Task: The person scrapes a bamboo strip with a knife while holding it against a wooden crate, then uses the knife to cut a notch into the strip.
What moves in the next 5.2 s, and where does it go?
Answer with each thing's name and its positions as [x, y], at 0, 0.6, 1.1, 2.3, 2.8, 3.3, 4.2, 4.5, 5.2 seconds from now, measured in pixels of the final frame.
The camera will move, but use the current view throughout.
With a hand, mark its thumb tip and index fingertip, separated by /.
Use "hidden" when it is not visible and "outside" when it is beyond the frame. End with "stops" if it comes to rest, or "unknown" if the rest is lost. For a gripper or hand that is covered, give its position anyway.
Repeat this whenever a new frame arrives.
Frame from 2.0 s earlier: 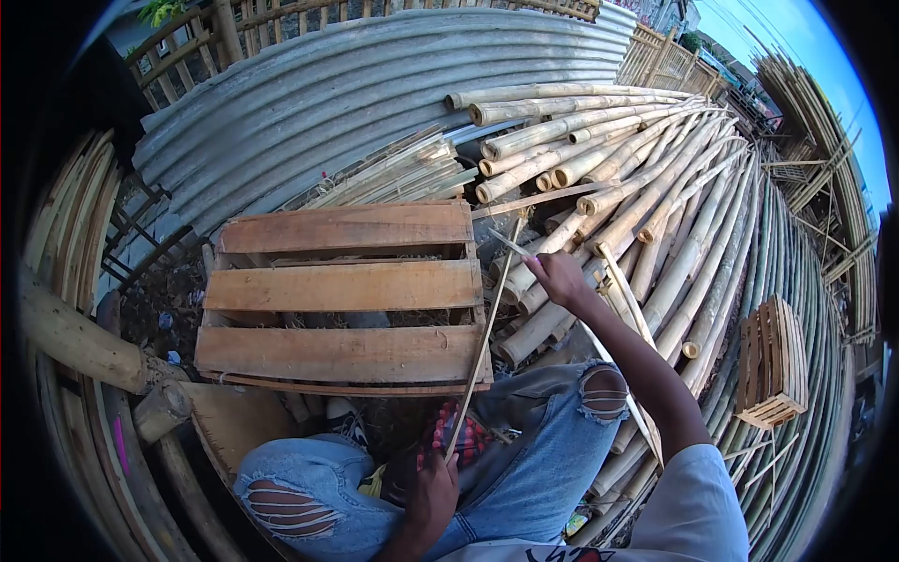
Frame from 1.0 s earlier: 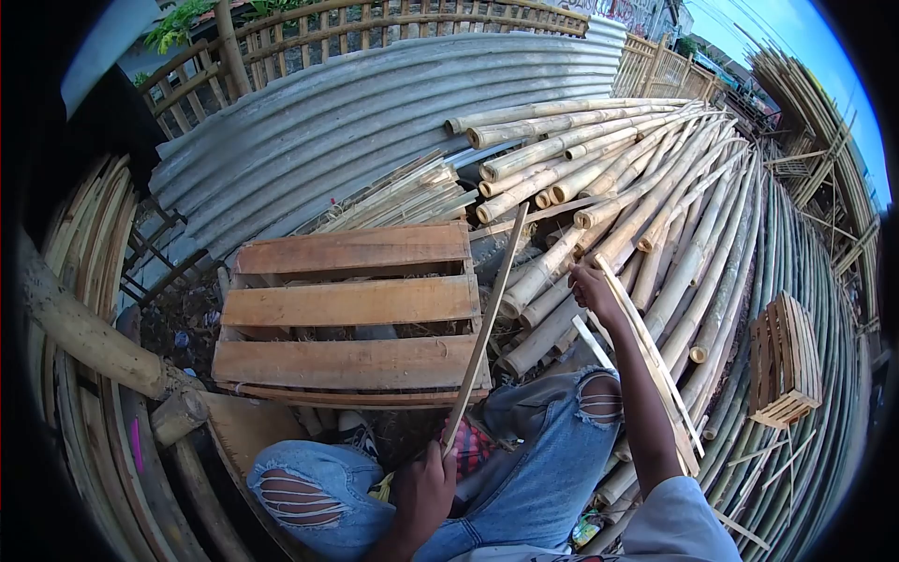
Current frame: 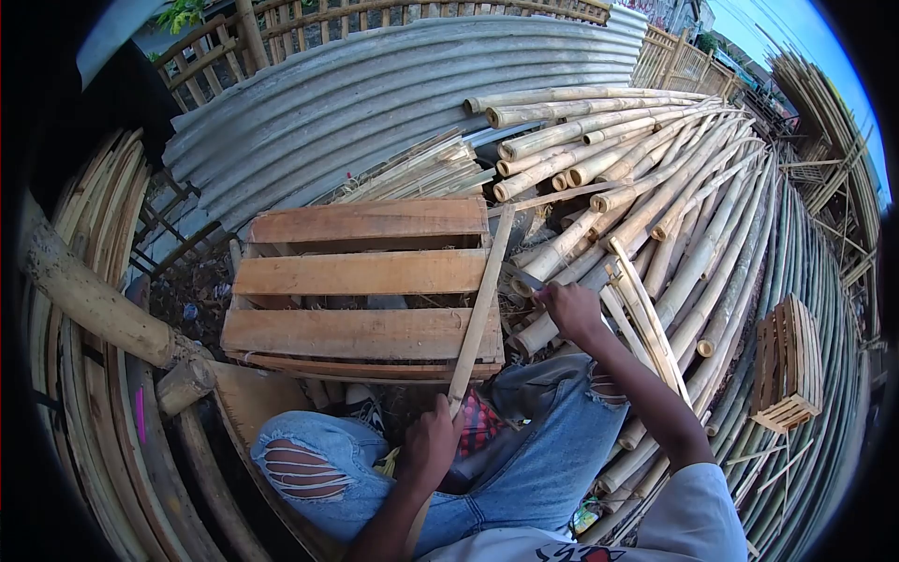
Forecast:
knife with pink handle: [538, 287] [508, 311] [502, 319] [509, 308] [518, 306] [522, 289] [536, 306] [544, 303] [537, 331]
right hand: [533, 301]/[548, 302] [520, 306]/[535, 305] [508, 324]/[522, 322] [520, 303]/[537, 306] [528, 303]/[542, 302] [522, 303]/[537, 304] [537, 320]/[553, 322] [544, 315]/[560, 317] [548, 330]/[563, 331]

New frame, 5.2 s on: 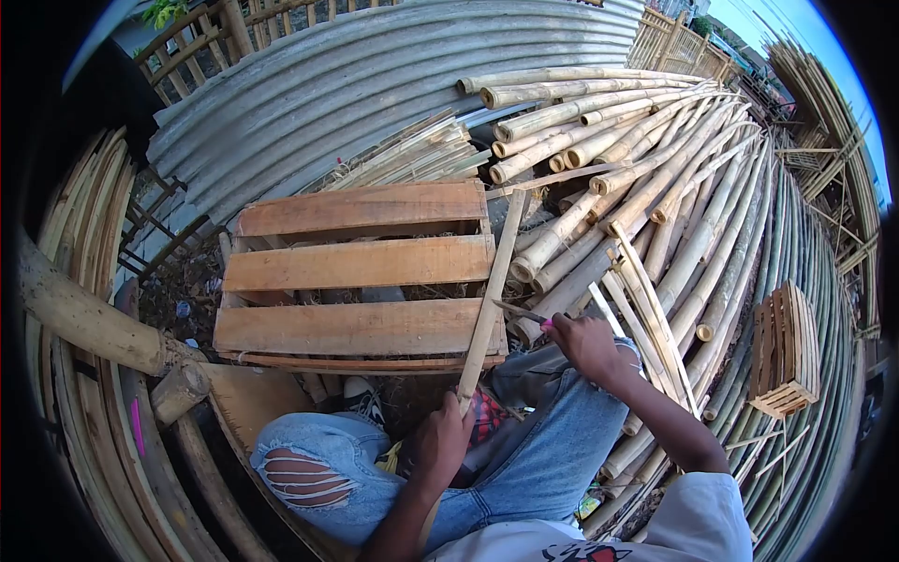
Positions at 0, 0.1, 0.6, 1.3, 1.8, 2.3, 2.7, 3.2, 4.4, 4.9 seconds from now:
long flat bamboo strip: [482, 339] [481, 339] [480, 341] [498, 351] [498, 351] [482, 341] [460, 333] [408, 303] [430, 316] [455, 279]
knife with pink handle: [541, 320] [556, 302] [562, 309] [580, 273] [560, 341] [591, 238] [571, 260] [564, 264] [556, 266] [547, 298]
left hand: [473, 408]/[454, 408] [473, 407]/[454, 406] [474, 408]/[452, 408] [410, 332]/[488, 295] [477, 345]/[525, 314] [470, 473]/[433, 437] [439, 469]/[435, 444] [420, 290]/[411, 276] [447, 538]/[443, 530] [466, 461]/[468, 455]
right hand: [552, 319]/[567, 320] [555, 318]/[572, 321] [568, 309]/[584, 315] [566, 279]/[547, 283] [547, 350]/[517, 334] [580, 243]/[560, 245] [560, 264]/[545, 269] [554, 266]/[538, 275] [544, 272]/[532, 283] [535, 308]/[532, 321]

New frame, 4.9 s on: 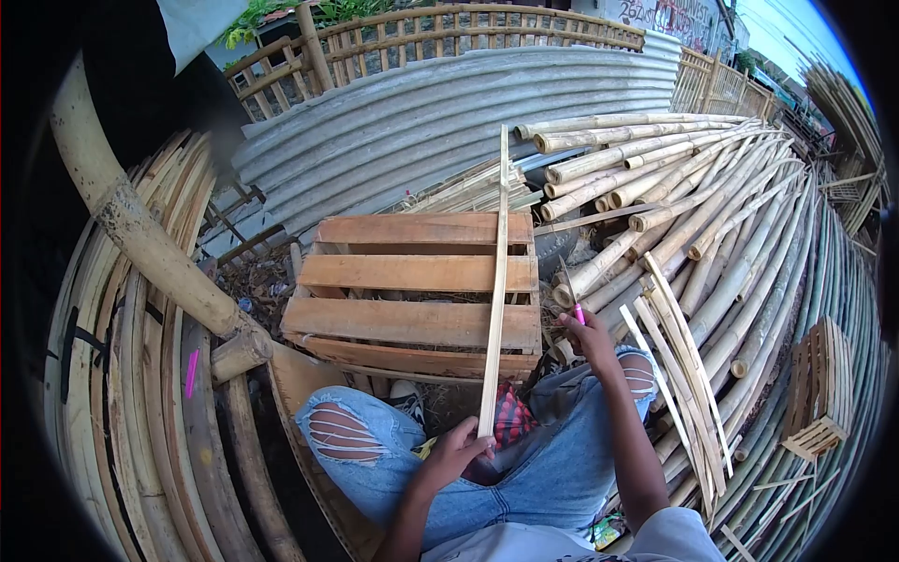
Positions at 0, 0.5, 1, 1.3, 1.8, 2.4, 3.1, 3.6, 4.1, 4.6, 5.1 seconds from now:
long flat bamboo strip: [500, 281] [501, 275] [499, 271] [498, 267] [502, 268] [500, 271] [495, 262] [492, 255] [494, 256] [493, 252] [493, 248]
knife with pink handle: [576, 305] [548, 296] [508, 371] [507, 378] [499, 390] [503, 359] [495, 378] [478, 378] [498, 333] [508, 286] [499, 312]
left hand: [492, 439]/[494, 436] [485, 416]/[496, 416] [493, 403]/[504, 409] [489, 408]/[504, 410] [490, 412]/[498, 421] [486, 414]/[493, 425] unknown
right hand: [564, 312]/[562, 325] [546, 306]/[551, 327] [511, 378]/[530, 379] [509, 386]/[530, 390] [503, 389]/[526, 389] [502, 362]/[525, 373] [493, 384]/[521, 383] [483, 378]/[509, 384] [497, 342]/[516, 350] [508, 296]/[525, 313] [496, 317]/[519, 335]

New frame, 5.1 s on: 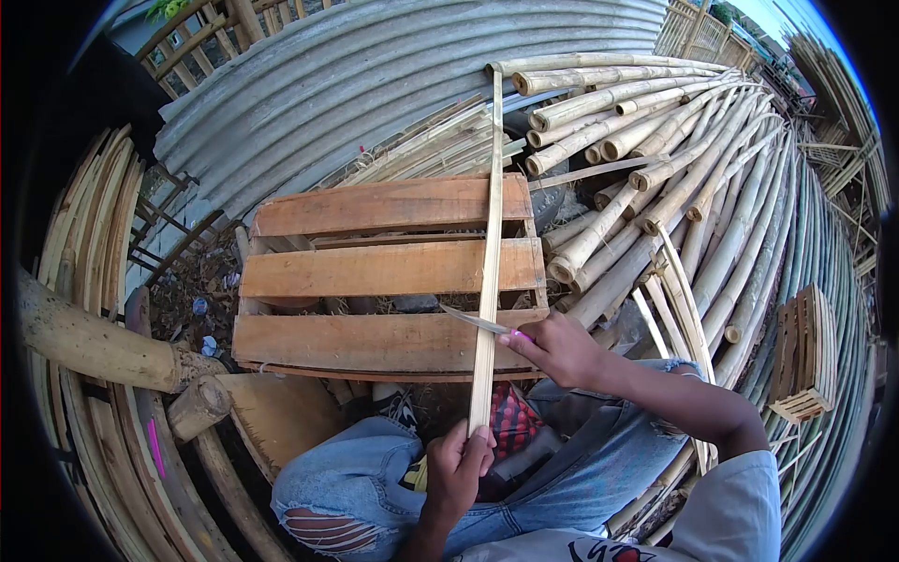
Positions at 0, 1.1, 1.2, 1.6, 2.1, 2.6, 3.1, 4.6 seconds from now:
long flat bamboo strip: [493, 244] [497, 225] [498, 223] [500, 222] [498, 215] [492, 218] [486, 234] [487, 244]
knife with pink handle: [506, 332] [479, 375] [480, 375] [504, 311] [513, 302] [514, 308] [491, 350] [507, 313]
left hand: [482, 427]/[489, 444] [481, 408]/[492, 427] [480, 405]/[492, 425] [484, 404]/[493, 425] [491, 400]/[497, 423] [479, 400]/[484, 428] [483, 410]/[488, 438] [486, 419]/[497, 434]
right hand: [505, 344]/[530, 355] [490, 376]/[511, 382] [490, 378]/[511, 384] [510, 321]/[527, 332] [517, 312]/[541, 323] [516, 317]/[541, 328] [498, 354]/[524, 358] [508, 319]/[536, 328]

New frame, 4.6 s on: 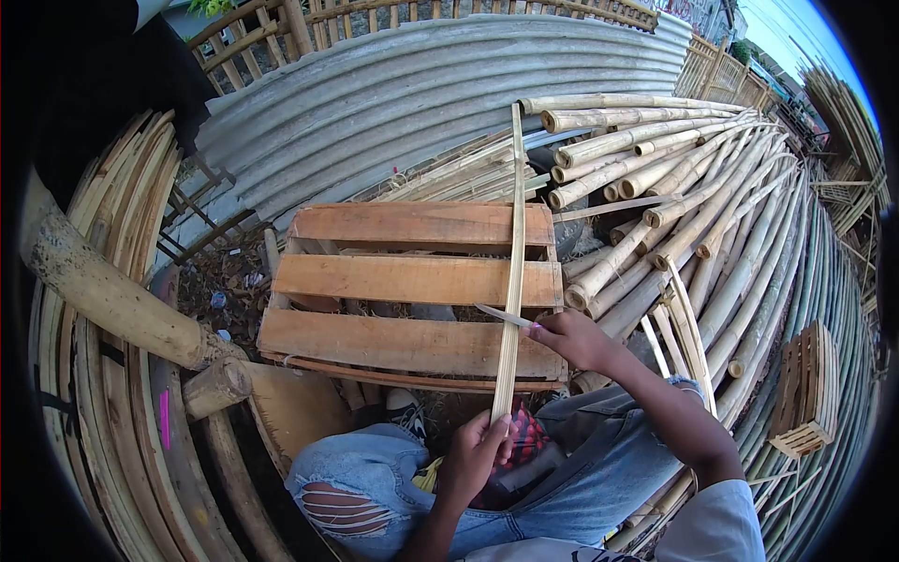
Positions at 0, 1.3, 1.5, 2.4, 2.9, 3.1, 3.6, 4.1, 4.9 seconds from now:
knife with pink handle: [528, 325] [513, 345] [511, 349] [515, 341] [517, 339] [527, 327] [526, 326] [525, 330] [526, 398]
left hand: [505, 416]/[513, 432] [520, 412]/[481, 368] [524, 412]/[485, 368] [526, 415]/[490, 371] [527, 418]/[492, 369] [526, 415]/[482, 368] [519, 422]/[487, 384] [516, 437]/[517, 404] [516, 430]/[507, 408]
right hand: [530, 328]/[553, 340] [500, 388]/[532, 377] [503, 400]/[526, 385] [501, 391]/[529, 374] [508, 384]/[530, 373] [522, 364]/[539, 360] [527, 352]/[541, 350] [529, 348]/[545, 355] [530, 408]/[544, 410]

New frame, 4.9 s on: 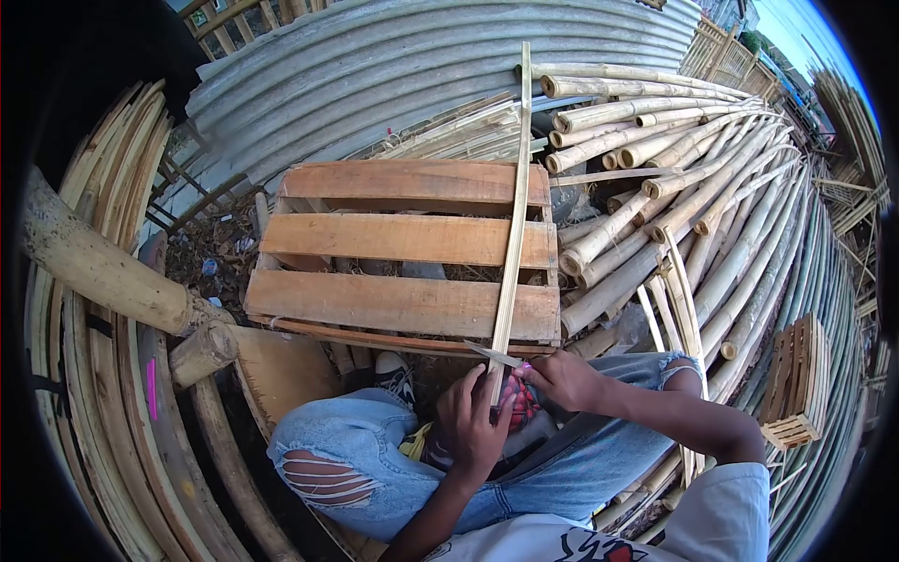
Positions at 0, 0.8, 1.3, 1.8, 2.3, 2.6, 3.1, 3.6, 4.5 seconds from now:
long flat bamboo strip: [518, 219] [543, 223] [536, 244] [536, 245] [537, 245] [539, 240] [538, 234] [532, 244] [528, 246]
knife with pink handle: [517, 362] [502, 380] [497, 377] [489, 372] [489, 372] [491, 374] [492, 393] [511, 361] [485, 401]
left hand: [505, 397]/[497, 372] [474, 411]/[475, 389] [459, 411]/[448, 384] [409, 404]/[399, 373] [432, 409]/[433, 408] [457, 400]/[470, 414] [465, 408]/[477, 425] [462, 412]/[474, 434] [456, 423]/[468, 445]
right hand: [521, 373]/[535, 377] [502, 391]/[524, 391] [493, 391]/[514, 396] [494, 383]/[517, 401] [493, 383]/[514, 399] [492, 388]/[512, 396] [493, 401]/[517, 406] [502, 380]/[522, 389] [499, 386]/[522, 393]

